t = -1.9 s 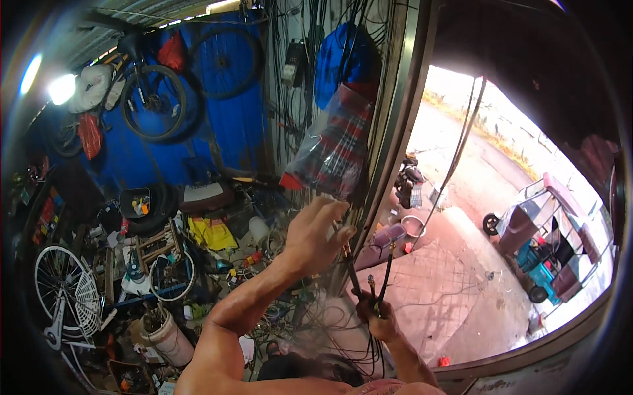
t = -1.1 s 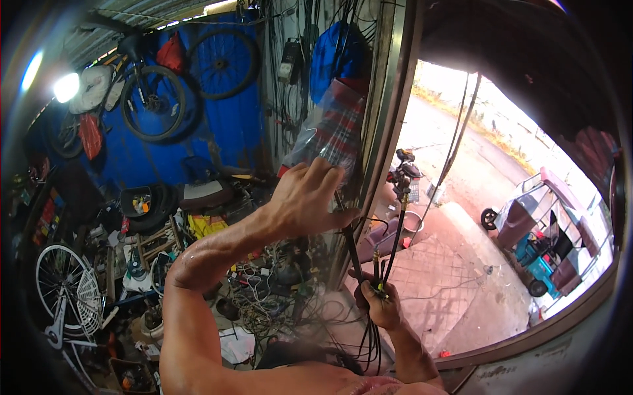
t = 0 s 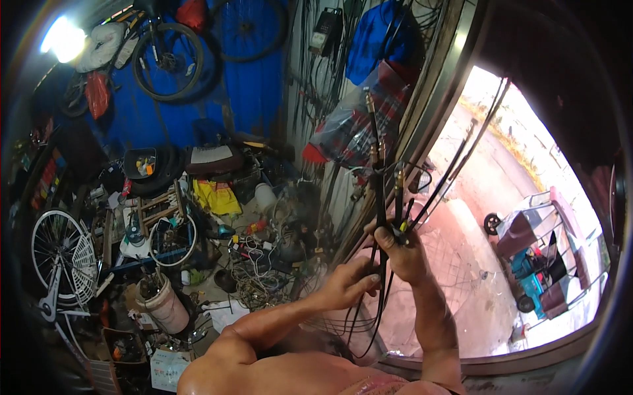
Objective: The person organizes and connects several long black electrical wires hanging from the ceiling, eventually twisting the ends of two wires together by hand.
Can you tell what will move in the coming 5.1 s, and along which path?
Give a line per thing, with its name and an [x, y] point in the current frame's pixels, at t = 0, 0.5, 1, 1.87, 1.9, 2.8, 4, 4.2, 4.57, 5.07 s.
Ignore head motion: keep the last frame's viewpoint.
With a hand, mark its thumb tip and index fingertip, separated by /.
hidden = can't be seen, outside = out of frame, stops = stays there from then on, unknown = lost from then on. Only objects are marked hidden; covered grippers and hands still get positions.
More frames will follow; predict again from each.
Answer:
black control cables with metal ends and yellow tag: [403, 232] [396, 229] [398, 241] [421, 232] [429, 231] [522, 187] [458, 45] stops
long black control cables with metal ends: [382, 212] [375, 214] [365, 200] [341, 175] [338, 162] [258, 78] [342, 15] [350, 10] outside outside
left hand: [375, 279]/[379, 269] [373, 256]/[373, 255] [361, 216]/[366, 211] [319, 114]/[338, 132] [315, 87]/[335, 106] outside outside outside outside outside
right hand: [378, 229]/[370, 227] [378, 222]/[366, 218] [375, 243]/[374, 231] [396, 232]/[392, 226] [408, 230]/[403, 227] [548, 132]/[534, 138] [465, 3]/[464, 12] [468, 8]/[464, 12] [468, 12]/[464, 14] [467, 14]/[464, 14]

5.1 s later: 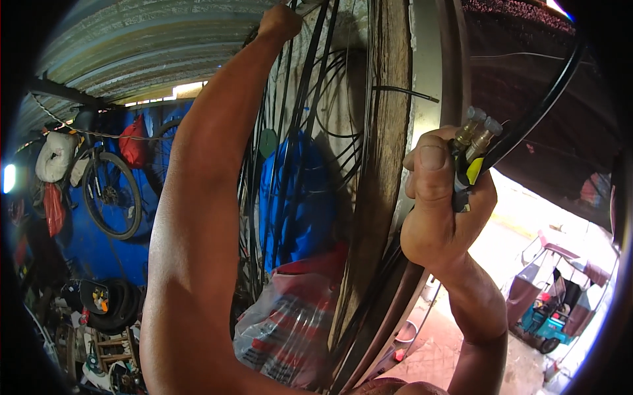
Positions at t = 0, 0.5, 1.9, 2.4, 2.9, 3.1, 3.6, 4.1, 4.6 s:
black control cables with metal ends and yellow tag: [401, 252] [403, 256] hidden hidden outside outside outside outside outside
long black control cables with metal ends: [287, 128] [295, 119] [258, 320] [222, 313] hidden hidden hidden hidden hidden
left hand: [287, 26]/[289, 18] [300, 30]/[296, 26] [241, 357]/[242, 347] [208, 355]/[212, 357] [233, 392]/[235, 390] [215, 378]/[220, 376] outside/[255, 393] [222, 394]/[230, 388] [207, 385]/[224, 381]

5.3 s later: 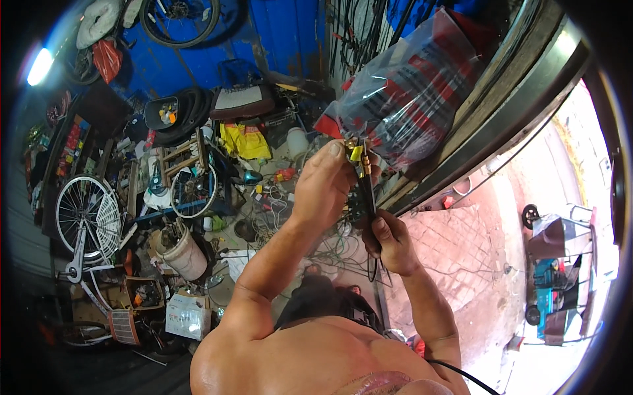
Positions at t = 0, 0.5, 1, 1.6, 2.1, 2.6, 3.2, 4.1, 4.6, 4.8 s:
black control cables with metal ends and yellow tag: [368, 197] [381, 201] [387, 196] [400, 190] [405, 199] [430, 219] [403, 231] [374, 273] [333, 287] [312, 287]
left hand: [333, 143]/[361, 139] [377, 169]/[370, 162] [374, 151]/[373, 145] [400, 158]/[405, 155] [399, 149]/[403, 151] [428, 187]/[431, 187] [396, 209]/[404, 214] [360, 268]/[353, 269] [319, 290]/[316, 288] [306, 295]/[300, 296]
right hand: [379, 219]/[363, 230] [395, 210]/[383, 213] [406, 210]/[401, 202] [407, 204]/[402, 202] [429, 234]/[412, 234] [428, 230]/[418, 234] [399, 245]/[402, 228] [380, 275]/[374, 282] [337, 280]/[336, 287] [309, 284]/[308, 284]

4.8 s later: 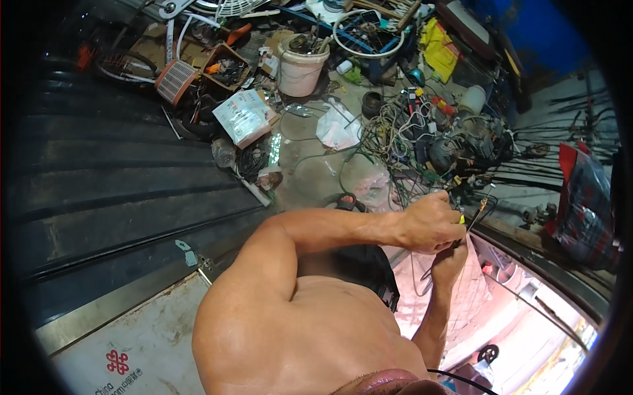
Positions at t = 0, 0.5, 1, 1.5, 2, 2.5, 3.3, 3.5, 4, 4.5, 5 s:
black control cables with metal ends and yellow tag: [457, 237] [455, 222] [445, 222] [437, 222] [418, 217] [421, 216] [381, 217] [356, 208] [414, 202] [437, 206] [404, 224]
left hand: [449, 239]/[448, 235] [393, 175]/[391, 177] [417, 199]/[419, 188] [412, 173]/[428, 162] [423, 191]/[431, 191] [421, 199]/[432, 197] [425, 216]/[421, 205] [423, 191]/[418, 189] [415, 162]/[430, 136] [397, 153]/[412, 144] [395, 214]/[402, 209]
right hand: [453, 230]/[447, 227] [452, 210]/[442, 222] [427, 212]/[429, 212] [422, 217]/[422, 212] [400, 229]/[401, 219] [403, 225]/[403, 223] [361, 218]/[363, 213] [355, 217]/[358, 213] [412, 217]/[420, 194] [425, 215]/[424, 216] [369, 222]/[375, 216]

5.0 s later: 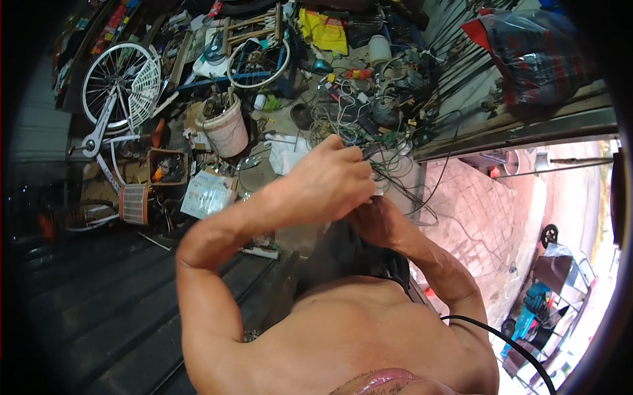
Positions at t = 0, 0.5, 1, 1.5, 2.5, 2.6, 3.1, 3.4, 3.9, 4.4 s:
black control cables with metal ends and yellow tag: [374, 196] [362, 179] [349, 161] [365, 172] [426, 215] [427, 213] [419, 154] [427, 140] [424, 152] [401, 159]
left hand: [358, 194]/[359, 186] [349, 176]/[352, 175] [343, 153]/[347, 149] [352, 166]/[357, 162] [412, 216]/[411, 209] [417, 214]/[414, 207] [407, 140]/[404, 139] [414, 144]/[409, 142] [422, 171]/[415, 169] [406, 187]/[399, 180]
right hand: [348, 215]/[349, 206] [369, 184]/[367, 179] [360, 178]/[361, 158] [384, 179]/[380, 163] [432, 223]/[431, 226] [435, 224]/[433, 226] [425, 155]/[421, 156] [429, 147]/[423, 147] [428, 160]/[422, 159] [413, 169]/[404, 170]

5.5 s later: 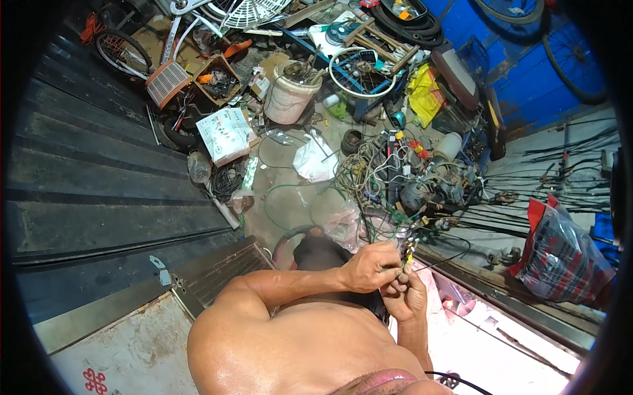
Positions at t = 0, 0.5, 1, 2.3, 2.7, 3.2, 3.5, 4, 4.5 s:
black control cables with metal ends and yellow tag: [405, 257] [406, 260] [408, 271] [410, 268] [414, 270] [412, 269] [414, 279] [417, 325] [437, 306]
left hand: [398, 270]/[396, 267] [397, 277]/[398, 271] [399, 282]/[398, 277] [405, 277]/[397, 280] [408, 269]/[402, 276] [402, 273]/[404, 269] [406, 284]/[415, 279] [410, 319]/[416, 315] [426, 310]/[430, 306]
right hand: [408, 266]/[407, 273] [405, 271]/[404, 274] [408, 279]/[407, 282] [408, 279]/[405, 281] [404, 276]/[402, 272] [415, 278]/[406, 279] [422, 286]/[411, 292] [414, 329]/[412, 336] [437, 308]/[436, 318]

